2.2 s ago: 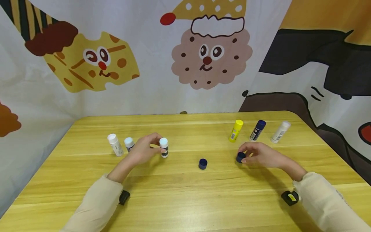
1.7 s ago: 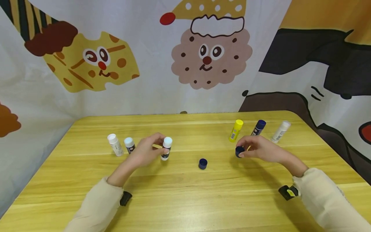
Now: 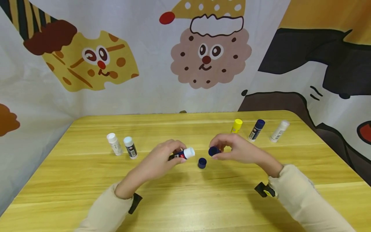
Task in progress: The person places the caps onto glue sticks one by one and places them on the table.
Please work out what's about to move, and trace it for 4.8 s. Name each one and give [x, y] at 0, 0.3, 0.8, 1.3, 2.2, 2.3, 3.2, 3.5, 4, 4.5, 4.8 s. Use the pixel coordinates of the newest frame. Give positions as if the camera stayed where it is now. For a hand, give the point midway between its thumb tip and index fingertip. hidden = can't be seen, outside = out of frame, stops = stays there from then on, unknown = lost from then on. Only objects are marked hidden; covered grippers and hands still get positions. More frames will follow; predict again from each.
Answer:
blue glue stick with red label: [181, 155] [184, 157] [187, 161] [186, 163] stops
dark blue cap: [214, 151] [210, 154] [205, 159] [205, 160] [203, 161] [202, 161] [200, 162] stops
left hand: [187, 156] [189, 158] [193, 162] [193, 164] [192, 165] [192, 165] [194, 166] stops
right hand: [213, 154] [208, 156] [203, 162] [201, 164] [200, 165] [200, 165] [198, 165] stops

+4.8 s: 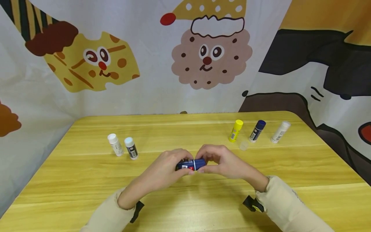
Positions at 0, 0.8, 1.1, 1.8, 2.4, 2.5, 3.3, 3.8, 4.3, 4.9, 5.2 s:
blue glue stick with red label: [188, 166] [188, 168] [188, 170] [186, 167] [186, 166] [186, 165] [192, 157] [200, 150] [207, 144] [213, 136] [215, 134]
dark blue cap: [200, 164] [199, 167] [199, 168] [199, 166] [197, 162] [197, 162] [204, 151] [210, 142] [216, 136] [220, 128] [221, 126]
left hand: [195, 169] [195, 171] [195, 173] [194, 170] [193, 167] [193, 167] [183, 161] [174, 159] [166, 159] [157, 159] [154, 158]
right hand: [198, 167] [197, 170] [198, 172] [198, 169] [197, 165] [198, 165] [204, 153] [209, 144] [214, 137] [218, 129] [219, 126]

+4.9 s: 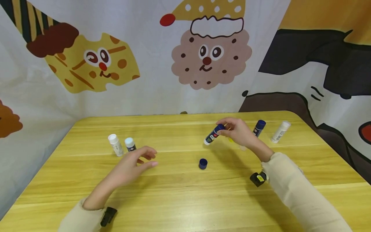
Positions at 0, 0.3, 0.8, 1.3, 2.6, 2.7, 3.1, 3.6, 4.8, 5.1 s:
left hand: [157, 159] [154, 158] [149, 158] [142, 156] [123, 150] [121, 149] [112, 147] [109, 143] [114, 141] [115, 141]
right hand: [218, 129] [219, 126] [219, 124] [218, 123] [217, 124] [217, 123] [218, 123] [220, 124] [239, 133] [245, 137]

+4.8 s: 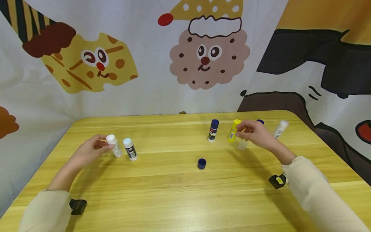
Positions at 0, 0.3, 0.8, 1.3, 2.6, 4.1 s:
white glue stick: [114, 146] [114, 146] [114, 145] [114, 145] [113, 146] [114, 138]
clear plastic cap: [242, 145] [242, 145] [242, 145] [242, 145] [242, 146] [237, 137]
left hand: [112, 142] [113, 142] [114, 142] [115, 144] [113, 145] [117, 136]
right hand: [238, 132] [243, 137] [245, 142] [245, 142] [245, 145] [238, 139]

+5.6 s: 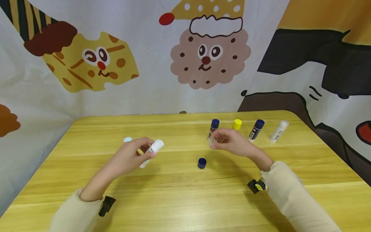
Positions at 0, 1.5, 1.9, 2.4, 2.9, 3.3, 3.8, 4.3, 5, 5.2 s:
white glue stick: [151, 153] [177, 156] [179, 157] stops
clear plastic cap: [213, 142] [196, 154] [195, 155] [195, 155] [193, 156] stops
left hand: [157, 151] [180, 157] [182, 159] [182, 162] [183, 162] stops
right hand: [212, 145] [193, 155] [191, 157] [191, 158] stops

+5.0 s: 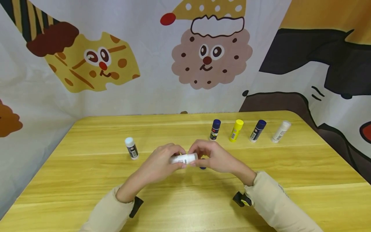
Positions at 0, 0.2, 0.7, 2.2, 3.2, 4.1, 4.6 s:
white glue stick: [183, 159] [183, 158] [183, 157] [190, 146] [198, 139] [198, 135] [199, 134]
clear plastic cap: [193, 158] [193, 156] [192, 156] [203, 139] [206, 131] [205, 127] [204, 125]
left hand: [187, 162] [187, 161] [187, 160] [175, 153] [159, 150] [138, 144] [127, 140]
right hand: [190, 160] [190, 160] [190, 159] [199, 143] [203, 133] [201, 127] [201, 126]

